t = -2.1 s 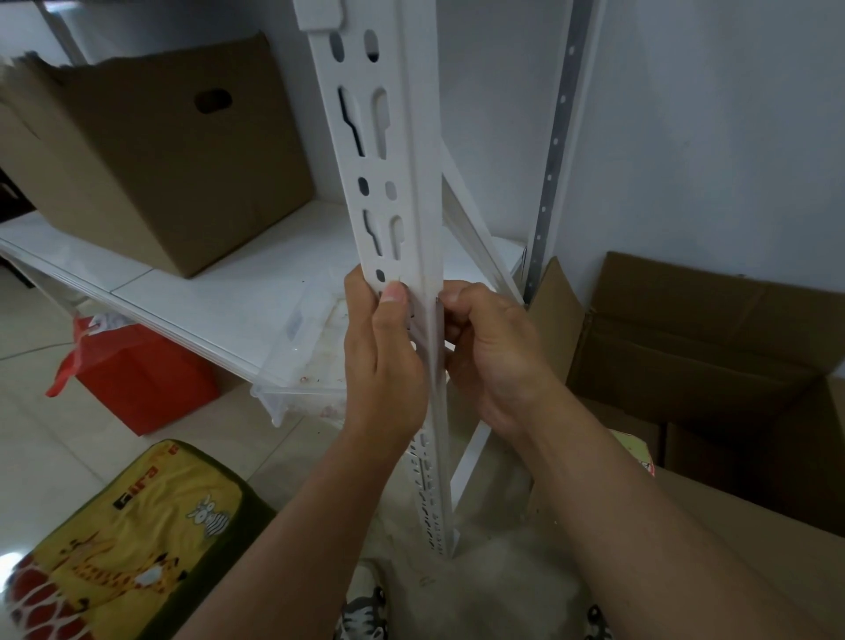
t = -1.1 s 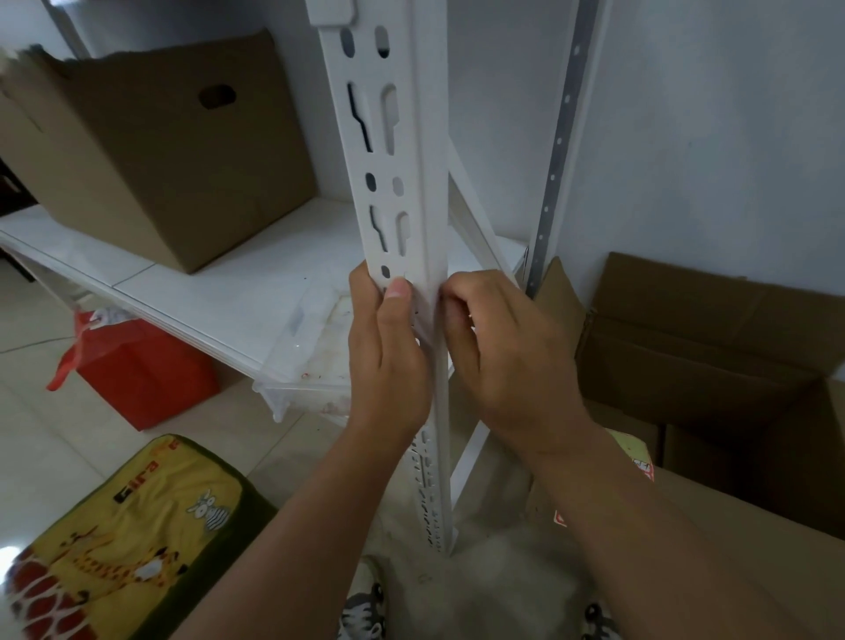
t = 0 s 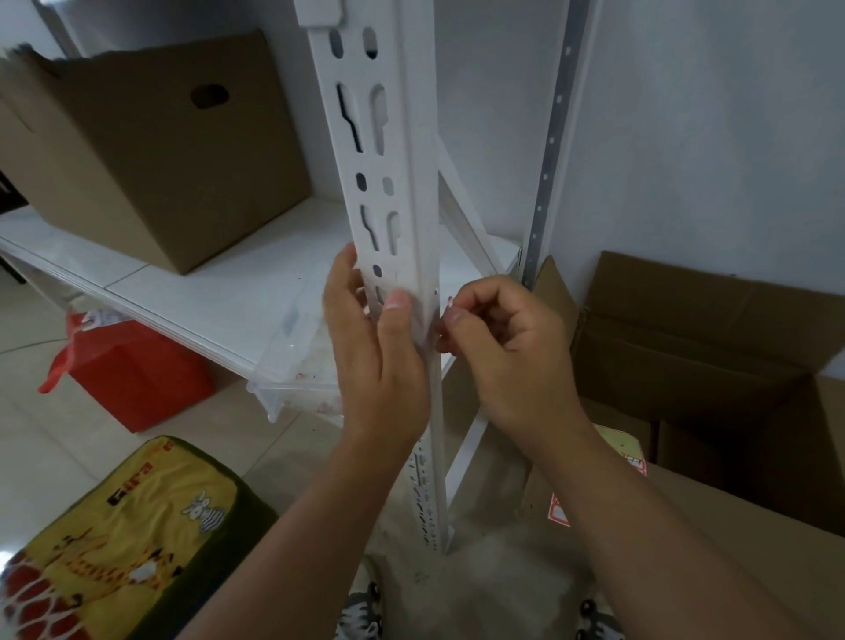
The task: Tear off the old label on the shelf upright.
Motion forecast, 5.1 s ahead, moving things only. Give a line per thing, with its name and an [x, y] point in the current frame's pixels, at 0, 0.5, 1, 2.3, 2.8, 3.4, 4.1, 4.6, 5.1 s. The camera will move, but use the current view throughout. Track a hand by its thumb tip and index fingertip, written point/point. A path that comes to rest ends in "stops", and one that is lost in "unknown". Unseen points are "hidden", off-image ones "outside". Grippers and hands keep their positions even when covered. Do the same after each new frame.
left hand: [399, 290]/[377, 246] [459, 302]/[445, 293] [406, 293]/[416, 300] [347, 330]/[347, 358] [375, 310]/[381, 317] [357, 283]/[413, 293] [360, 290]/[414, 297] [359, 288]/[413, 295] [357, 289]/[406, 290]
right hand: [449, 310]/[443, 317] [494, 321]/[461, 330] [494, 318]/[420, 311] [458, 289]/[428, 295] [441, 289]/[418, 287] [438, 288]/[410, 290] [445, 290]/[412, 291] [440, 292]/[415, 284] [444, 290]/[419, 281]

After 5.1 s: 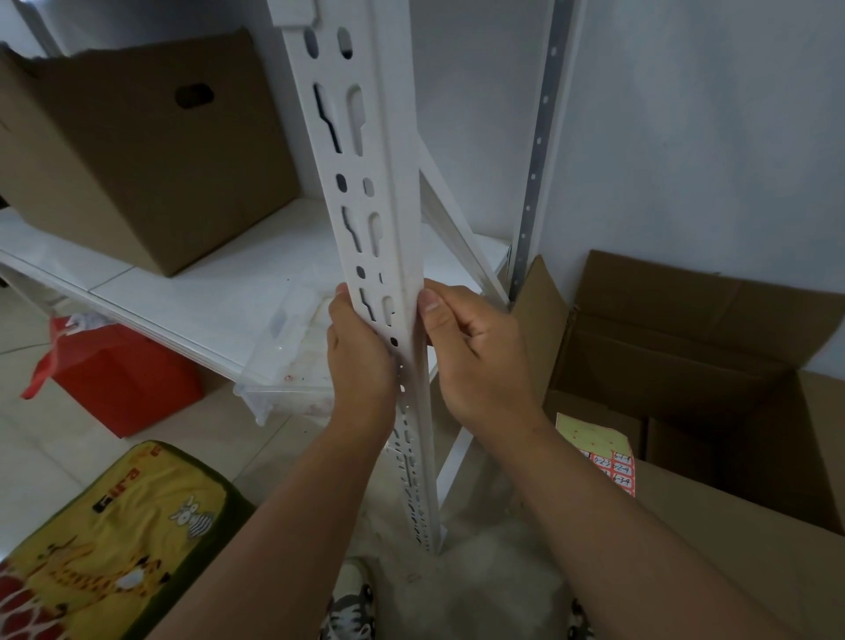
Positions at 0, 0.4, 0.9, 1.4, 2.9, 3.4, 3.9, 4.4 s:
left hand: [342, 291]/[392, 292] [341, 291]/[389, 293] [337, 293]/[388, 291] [452, 318]/[446, 289] [320, 276]/[351, 289] [416, 279]/[332, 208] [413, 289]/[310, 223] [415, 292]/[311, 220]
right hand: [429, 291]/[404, 282] [433, 288]/[409, 306] [443, 296]/[424, 282] [435, 306]/[433, 319] [422, 274]/[417, 315] [448, 299]/[394, 312] [457, 296]/[389, 311] [460, 297]/[390, 313]

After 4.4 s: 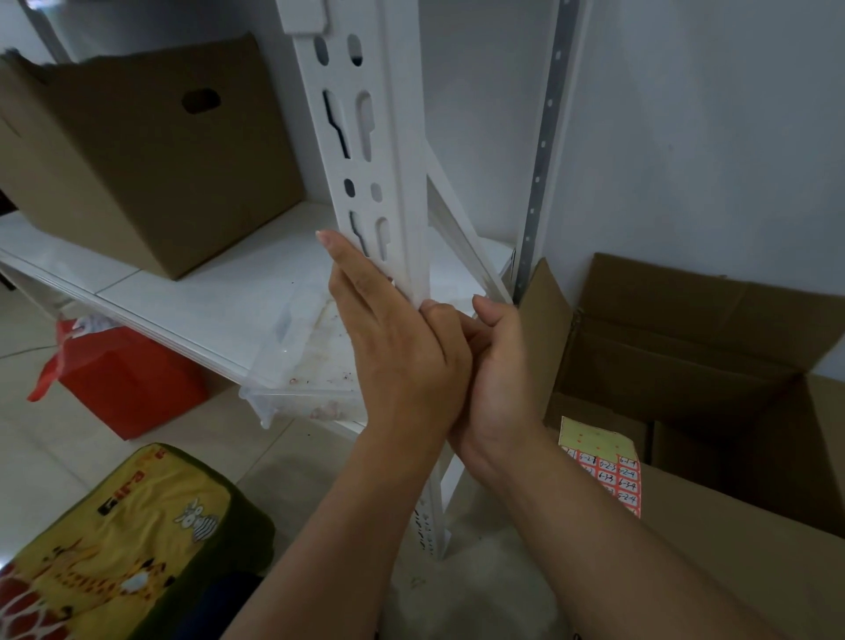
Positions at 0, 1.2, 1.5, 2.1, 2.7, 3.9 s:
left hand: [421, 296]/[318, 224] [419, 298]/[340, 242] [418, 306]/[336, 240] [415, 303]/[334, 240] [414, 305]/[338, 241] [421, 306]/[331, 238]

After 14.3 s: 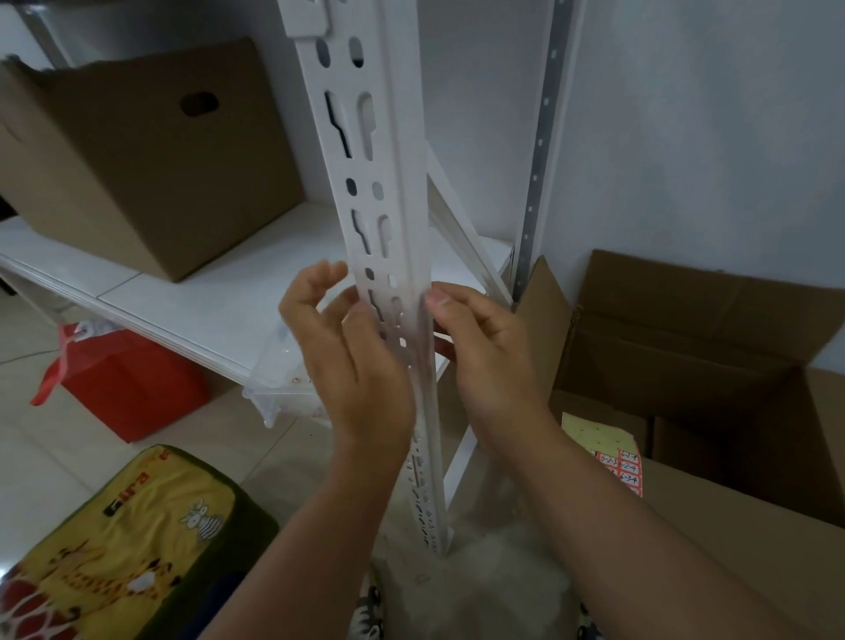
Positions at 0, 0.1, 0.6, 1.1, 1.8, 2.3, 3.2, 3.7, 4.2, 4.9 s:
left hand: [356, 309]/[341, 270] [330, 301]/[335, 286] [339, 291]/[367, 288] [342, 301]/[369, 304] [343, 296]/[365, 308] [343, 298]/[365, 313] [341, 301]/[362, 312] [435, 312]/[439, 301] [437, 319]/[454, 312] [313, 301]/[316, 342]
right hand: [429, 294]/[406, 293] [422, 293]/[399, 286] [426, 292]/[396, 272] [426, 299]/[404, 273] [426, 293]/[391, 281] [426, 294]/[389, 288] [430, 310]/[406, 274] [467, 319]/[451, 283] [453, 319]/[431, 304] [442, 285]/[406, 305]

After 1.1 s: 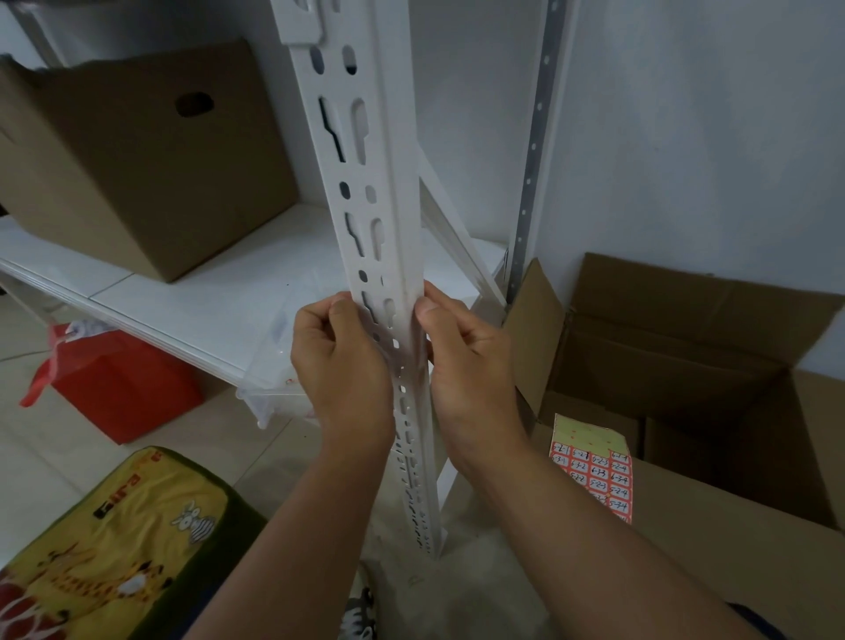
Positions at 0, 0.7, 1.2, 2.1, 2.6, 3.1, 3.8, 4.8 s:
left hand: [336, 302]/[362, 306] [337, 297]/[359, 310] [337, 299]/[358, 314] [335, 303]/[356, 314] [426, 314]/[431, 303] [429, 320]/[445, 314] [307, 302]/[310, 343] [341, 287]/[367, 260]
right hand: [419, 301]/[397, 275] [418, 295]/[384, 283] [419, 296]/[382, 290] [422, 312]/[399, 276] [458, 320]/[443, 285] [445, 320]/[423, 306] [434, 287]/[399, 307] [428, 306]/[430, 285]

